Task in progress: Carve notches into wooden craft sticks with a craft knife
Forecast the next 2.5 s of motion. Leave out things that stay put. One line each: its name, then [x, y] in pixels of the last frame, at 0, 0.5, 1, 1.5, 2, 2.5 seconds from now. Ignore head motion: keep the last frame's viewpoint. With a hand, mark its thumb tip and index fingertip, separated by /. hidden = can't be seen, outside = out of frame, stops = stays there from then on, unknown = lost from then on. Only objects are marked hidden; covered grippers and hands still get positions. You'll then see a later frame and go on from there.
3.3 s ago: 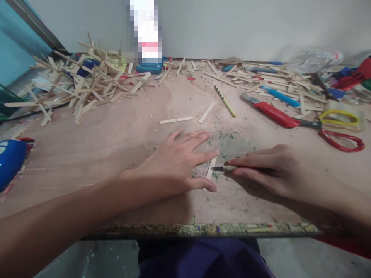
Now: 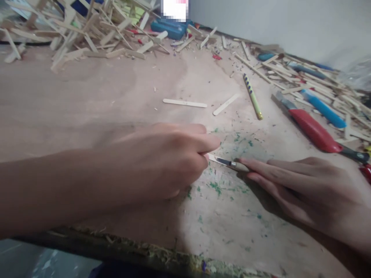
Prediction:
craft knife: hidden [242, 168] [243, 167] [249, 170] [251, 168] [258, 170]

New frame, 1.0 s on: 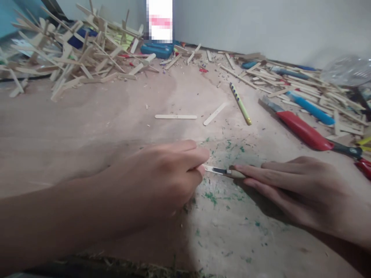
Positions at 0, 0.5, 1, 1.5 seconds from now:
craft knife: [235, 174] [241, 176] [243, 175] [249, 176]
left hand: [195, 169]/[185, 191] [190, 166]/[190, 188] [188, 166]/[188, 190] [192, 168]/[190, 190]
right hand: [251, 180]/[231, 177] [257, 179]/[235, 178] [256, 178]/[237, 176] [264, 180]/[239, 176]

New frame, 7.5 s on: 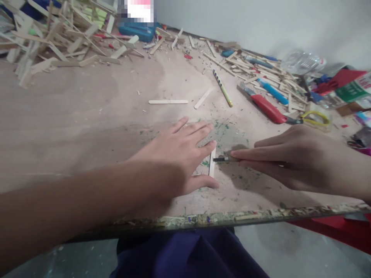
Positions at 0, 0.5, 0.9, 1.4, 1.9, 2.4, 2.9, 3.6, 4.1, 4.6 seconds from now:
wooden craft stick: [212, 163] [213, 164] [214, 163] [215, 163] [215, 163] [213, 162] [212, 163] [212, 162] [210, 163] [206, 168]
craft knife: [231, 158] [231, 163] [230, 163] [230, 164] [229, 164] [229, 159] [229, 160] [230, 160] [231, 162] [248, 167]
left hand: [218, 182]/[212, 144] [215, 182]/[209, 145] [212, 179]/[209, 145] [214, 179]/[212, 144] [214, 179]/[212, 144] [213, 181]/[210, 143] [217, 181]/[211, 144] [213, 182]/[209, 143] [213, 183]/[207, 145] [206, 147]/[206, 150]
right hand: [248, 160]/[233, 163] [245, 164]/[248, 183] [242, 165]/[238, 180] [248, 169]/[237, 179] [246, 167]/[241, 180] [249, 159]/[228, 162] [252, 166]/[229, 158] [244, 166]/[227, 167] [244, 166]/[232, 169] [269, 169]/[244, 170]

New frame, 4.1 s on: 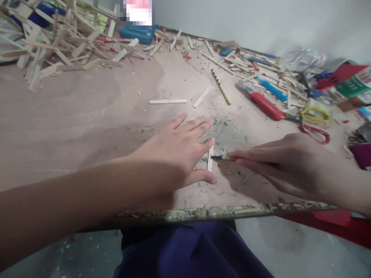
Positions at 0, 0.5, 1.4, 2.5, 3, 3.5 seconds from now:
craft knife: [229, 158] [245, 162] [245, 178] [234, 169] hidden hidden
left hand: [213, 179]/[207, 142] [204, 144]/[205, 147] [211, 178]/[194, 183] [209, 179]/[212, 148] [207, 178]/[211, 148] [204, 182]/[210, 147]
right hand: [241, 161]/[230, 165] [265, 163]/[242, 166] [260, 186]/[238, 181] [250, 176]/[228, 168] unknown

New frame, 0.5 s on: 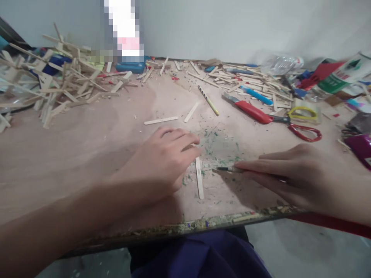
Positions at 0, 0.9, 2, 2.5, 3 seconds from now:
craft knife: [235, 169] [238, 185] [225, 177] hidden hidden
left hand: [195, 156]/[198, 158] [206, 188]/[191, 194] [206, 189]/[207, 157] [204, 188]/[206, 157] [202, 192]/[205, 156]
right hand: [251, 169]/[233, 173] [251, 191]/[232, 188] [239, 183]/[221, 176] unknown

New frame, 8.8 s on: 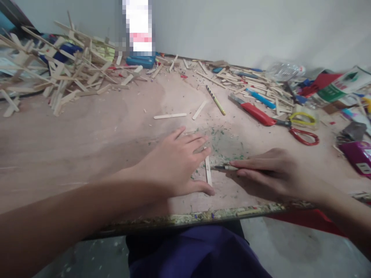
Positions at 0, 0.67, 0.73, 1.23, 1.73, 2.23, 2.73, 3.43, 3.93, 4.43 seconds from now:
wooden craft stick: [208, 169] [212, 172] [215, 172] [215, 170] [215, 171] [215, 171] [215, 172] [215, 171] stops
craft knife: [231, 168] [234, 176] [234, 176] [234, 176] [233, 175] [233, 175] [236, 178] [231, 175] stops
left hand: [214, 192]/[209, 150] [201, 158]/[206, 163] [202, 158]/[204, 164] [194, 160]/[199, 164] [194, 163]/[197, 167] [201, 165]/[199, 165] [197, 163]/[199, 167] [200, 164]/[199, 168] [200, 165]/[200, 167] [199, 164]/[196, 169]
right hand: [239, 170]/[227, 168] [245, 185]/[225, 173] stops

